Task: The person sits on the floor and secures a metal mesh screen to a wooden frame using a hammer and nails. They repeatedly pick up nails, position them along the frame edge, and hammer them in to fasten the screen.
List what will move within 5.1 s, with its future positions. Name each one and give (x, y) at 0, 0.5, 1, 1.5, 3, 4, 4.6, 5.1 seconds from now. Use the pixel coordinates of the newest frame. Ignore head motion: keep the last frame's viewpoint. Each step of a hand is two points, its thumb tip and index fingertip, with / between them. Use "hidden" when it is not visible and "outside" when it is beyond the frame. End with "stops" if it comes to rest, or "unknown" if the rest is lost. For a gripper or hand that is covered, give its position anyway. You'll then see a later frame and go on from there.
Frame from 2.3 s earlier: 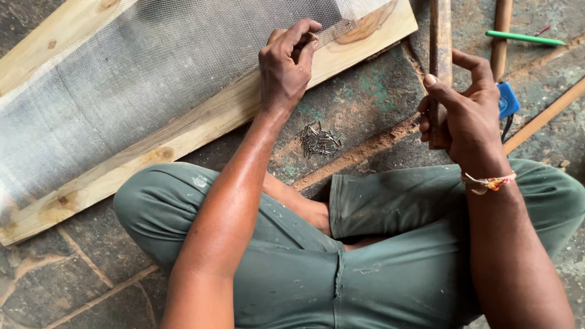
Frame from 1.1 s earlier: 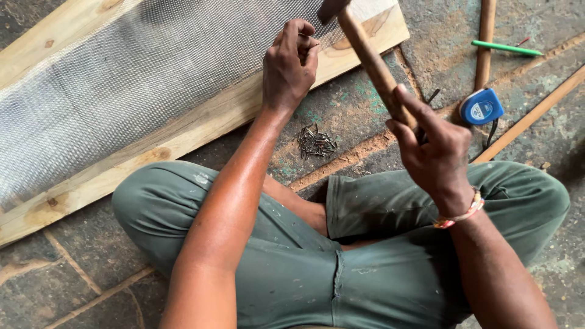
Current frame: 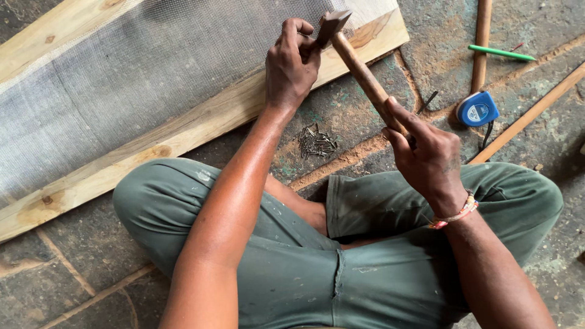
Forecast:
wooden-handled hammer: (365, 78) (367, 74) (370, 71) (348, 76) (359, 83) (391, 81) (412, 81) (386, 86)
small metal nail: (316, 46) hidden hidden hidden hidden (353, 32) hidden hidden
left hand: (315, 41)/(307, 30) (317, 41)/(307, 23) (302, 39)/(294, 8) (293, 30)/(287, 1) (283, 4)/outside (313, 48)/(309, 34) (320, 46)/(309, 31) outside
right hand: (385, 131)/(393, 99) (387, 128)/(395, 99) (382, 130)/(394, 104) (365, 137)/(372, 110) (363, 142)/(373, 119) (389, 137)/(409, 109) (405, 134)/(428, 105) (393, 141)/(399, 111)

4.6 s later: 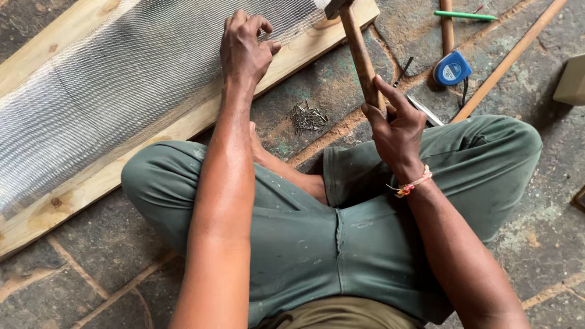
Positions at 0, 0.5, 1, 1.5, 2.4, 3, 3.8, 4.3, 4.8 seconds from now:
wooden-handled hammer: (360, 55) (340, 65) (336, 69) (359, 65) (365, 67) (365, 65) (361, 69) (327, 81) (309, 85)
small metal nail: hidden hidden hidden hidden hidden (266, 53) (261, 64) stops
left hand: (280, 44)/(267, 31) (283, 1)/outside outside (293, 103)/(297, 101) (310, 110)/(306, 108) (266, 56)/(264, 56) (259, 63)/(256, 65) (257, 66)/(255, 68) (256, 65)/(254, 69)
right hand: (364, 105)/(378, 74) (356, 114)/(355, 84) (353, 117)/(356, 89) (363, 114)/(375, 86) (367, 117)/(380, 87) (369, 113)/(380, 85) (366, 115)/(377, 88) (344, 128)/(351, 101) (331, 130)/(332, 107)

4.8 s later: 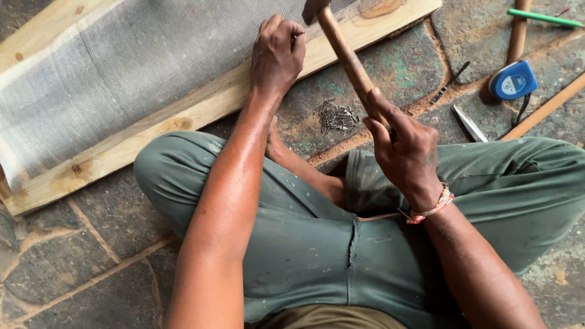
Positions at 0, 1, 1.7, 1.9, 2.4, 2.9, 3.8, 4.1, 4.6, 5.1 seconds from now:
wooden-handled hammer: (352, 64) (387, 68) (372, 32) (317, 46) (306, 21) (314, 6) (310, 15) (303, 23) (293, 15) (326, 22)
small metal nail: (304, 32) (305, 7) (305, 7) (305, 7) (305, 7) (305, 7) hidden hidden hidden hidden
left hand: (298, 34)/(295, 38) (315, 62)/(295, 39) (249, 100)/(258, 38) (239, 94)/(243, 41) (229, 80)/(231, 32) (229, 80)/(230, 36) (233, 71)/(234, 29) (232, 74)/(234, 30) (232, 74)/(232, 32) (243, 58)/(248, 35)
right hand: (368, 118)/(373, 92) (389, 127)/(408, 96) (359, 113)/(384, 84) (323, 112)/(339, 74) (315, 92)/(323, 54) (320, 80)/(330, 43) (324, 83)/(332, 38) (327, 91)/(329, 50) (322, 79)/(313, 45) (341, 85)/(347, 48)

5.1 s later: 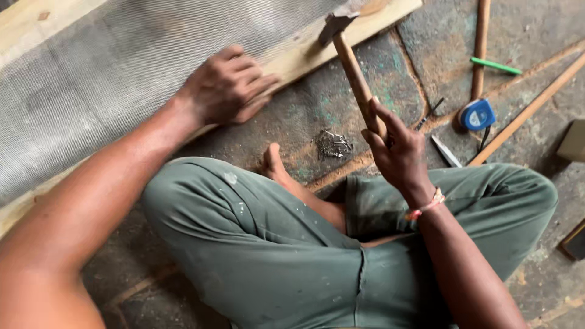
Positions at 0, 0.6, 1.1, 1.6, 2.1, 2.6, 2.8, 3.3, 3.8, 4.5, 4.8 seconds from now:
wooden-handled hammer: (356, 78) (374, 79) (374, 78) (367, 82) (362, 77) (358, 77) (359, 77) (361, 76) (352, 79) (311, 81) (310, 81)
left hand: (265, 100)/(273, 80) (320, 139)/(321, 129) (327, 133)/(327, 124) (318, 108)/(322, 108) (260, 52)/(261, 54) (252, 49)/(266, 40) (254, 50)/(265, 41) (257, 50)/(264, 44) (258, 55)/(269, 41) (258, 55)/(256, 30) (255, 54)/(253, 27)
right hand: (365, 134)/(375, 102) (379, 131)/(391, 98) (379, 130)/(390, 98) (373, 134)/(384, 102) (370, 131)/(381, 97) (365, 131)/(377, 98) (366, 131)/(378, 98) (366, 131)/(380, 97) (360, 134)/(373, 100) (332, 140)/(339, 107) (333, 140)/(338, 108)

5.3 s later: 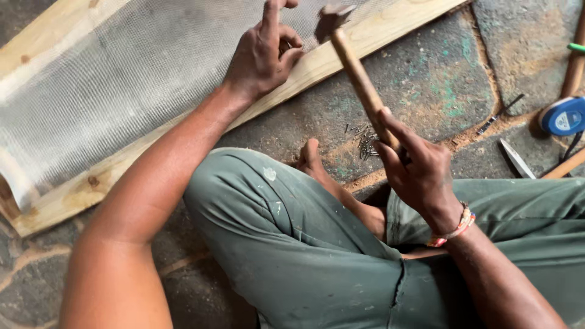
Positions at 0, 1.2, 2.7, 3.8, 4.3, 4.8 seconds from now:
wooden-handled hammer: (361, 80) (373, 63) (342, 92) (358, 75) (380, 84) (458, 168)
left hand: (302, 48)/outside (273, 115)/(266, 73) (274, 109)/(269, 68) (271, 112)/(266, 72) (278, 107)/(269, 68) (138, 77)/(109, 68)
right hand: (375, 145)/(384, 111) (361, 149)/(364, 132) (352, 156)/(357, 127) (360, 144)/(361, 124) (372, 153)/(385, 119) (473, 156)/(495, 145)

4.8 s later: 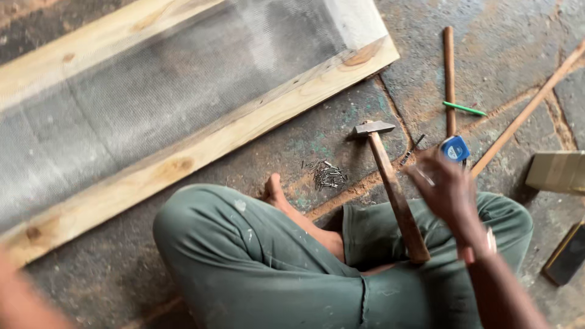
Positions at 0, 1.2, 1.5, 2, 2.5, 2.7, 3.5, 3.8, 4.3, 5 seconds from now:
wooden frame with metal mesh: (160, 96) (224, 77) (288, 69) stops
small metal nail: hidden hidden hidden hidden (327, 168) (325, 168) (339, 97) (337, 89) stops
left hand: (96, 129)/(63, 120) (30, 215)/(14, 213) (152, 185)/(139, 176) (325, 165)/(325, 156) (328, 168)/(323, 161) (326, 168)/(319, 163) (334, 97)/(334, 97) (333, 87)/(333, 91) stops
right hand: (406, 168)/(417, 159) (449, 87)/(472, 78) (406, 180)/(416, 156) (414, 176)/(417, 152) (411, 179)/(414, 155) (409, 178)/(412, 155) (403, 176)/(403, 154) (400, 176)/(403, 152) (399, 177)/(402, 152) (407, 175)/(397, 159)

